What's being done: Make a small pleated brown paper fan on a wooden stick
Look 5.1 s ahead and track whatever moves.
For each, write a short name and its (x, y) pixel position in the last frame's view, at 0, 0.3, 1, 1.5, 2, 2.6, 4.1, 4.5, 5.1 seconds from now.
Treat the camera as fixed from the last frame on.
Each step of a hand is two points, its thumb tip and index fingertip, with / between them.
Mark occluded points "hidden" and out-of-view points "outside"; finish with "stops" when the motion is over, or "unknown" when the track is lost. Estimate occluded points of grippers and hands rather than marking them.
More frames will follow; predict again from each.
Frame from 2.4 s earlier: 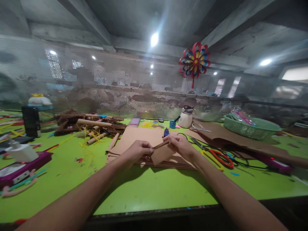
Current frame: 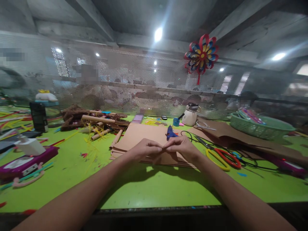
small brown paper piece: (162, 155) (162, 159) (163, 158) (166, 157) (164, 158) (166, 155) (166, 149) (165, 153) (164, 151)
left hand: (163, 149)/(166, 153) (163, 150)/(162, 158) (164, 150)/(163, 156) (164, 152)/(161, 158) (163, 152)/(160, 157) (162, 150)/(158, 154) (161, 148)/(159, 151) unknown
right hand: (167, 150)/(165, 149) (165, 152)/(163, 150) (164, 150)/(166, 152) (165, 150)/(169, 154) (165, 151)/(167, 155) (169, 145)/(172, 148) (173, 143)/(167, 137) (169, 147)/(167, 152) (166, 148)/(165, 148)

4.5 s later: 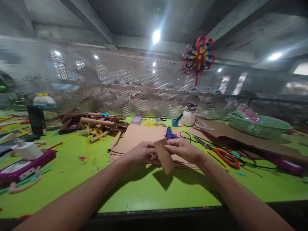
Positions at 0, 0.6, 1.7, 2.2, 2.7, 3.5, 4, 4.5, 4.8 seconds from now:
right hand: (167, 148)/(166, 154) (165, 149)/(164, 150) (167, 147)/(164, 143) (167, 149)/(161, 148) (167, 150)/(161, 149) (164, 147)/(165, 151) (164, 148)/(164, 151) (165, 145)/(164, 146) (166, 144)/(164, 145)

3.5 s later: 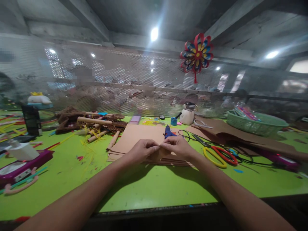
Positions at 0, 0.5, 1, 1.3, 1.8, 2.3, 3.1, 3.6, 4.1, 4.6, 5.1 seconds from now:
left hand: (160, 148)/(162, 152) (161, 150)/(161, 155) (160, 146)/(168, 155) (162, 145)/(165, 157) (161, 147)/(159, 155) (161, 149)/(159, 157) (160, 149)/(157, 156) (162, 147)/(159, 154) (160, 148)/(157, 154) stops
right hand: (163, 146)/(163, 149) (162, 147)/(162, 149) (164, 144)/(163, 145) (164, 142)/(163, 144) (164, 145)/(162, 145) (164, 145)/(161, 144) (164, 143)/(165, 146) (163, 145)/(164, 150) (163, 142)/(169, 150) (166, 140)/(169, 146) (168, 137)/(170, 143)

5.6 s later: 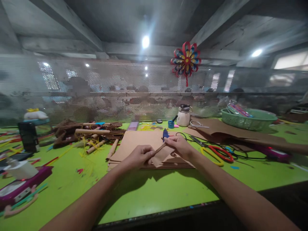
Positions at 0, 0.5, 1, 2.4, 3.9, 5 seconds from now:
small brown paper piece: (162, 155) (162, 150) (162, 162) (160, 155) (158, 157) (158, 154)
left hand: (158, 152)/(153, 159) (163, 161)/(167, 163) (160, 153)/(158, 157) (158, 152)/(159, 150) (158, 154)/(159, 158) (156, 153)/(155, 157)
right hand: (166, 140)/(168, 146) (165, 148)/(164, 153) (160, 156)/(166, 162) (165, 150)/(163, 146) (162, 155)/(160, 155) (163, 148)/(165, 154)

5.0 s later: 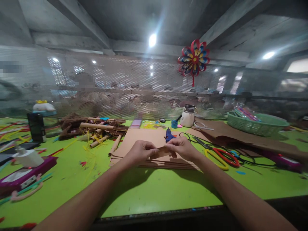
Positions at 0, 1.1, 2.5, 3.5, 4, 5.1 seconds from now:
left hand: (159, 151)/(158, 155) (160, 151)/(157, 158) (162, 156)/(158, 164) (161, 149)/(160, 156) (159, 145)/(161, 149) (162, 149)/(159, 148)
right hand: (166, 147)/(167, 152) (168, 148)/(173, 154) (164, 156)/(167, 162) (174, 149)/(164, 143) (166, 153)/(166, 156) (165, 151)/(162, 147)

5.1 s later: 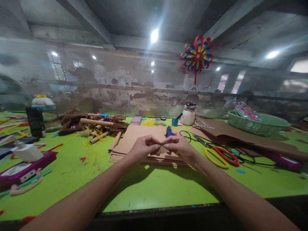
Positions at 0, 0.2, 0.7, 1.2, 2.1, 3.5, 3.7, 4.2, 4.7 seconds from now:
left hand: (163, 146)/(160, 146) (162, 147)/(160, 145) (161, 145)/(158, 152) (163, 148)/(161, 157) (162, 150)/(159, 155) (161, 150)/(159, 154) (162, 149)/(160, 154) (163, 148)/(161, 157) (162, 149)/(156, 159)
right hand: (165, 148)/(163, 144) (166, 147)/(164, 143) (164, 151)/(161, 149) (166, 152)/(160, 149) (167, 144)/(163, 143) (164, 146)/(165, 146) (164, 146)/(165, 147) (166, 144)/(166, 145) (168, 144)/(169, 147)

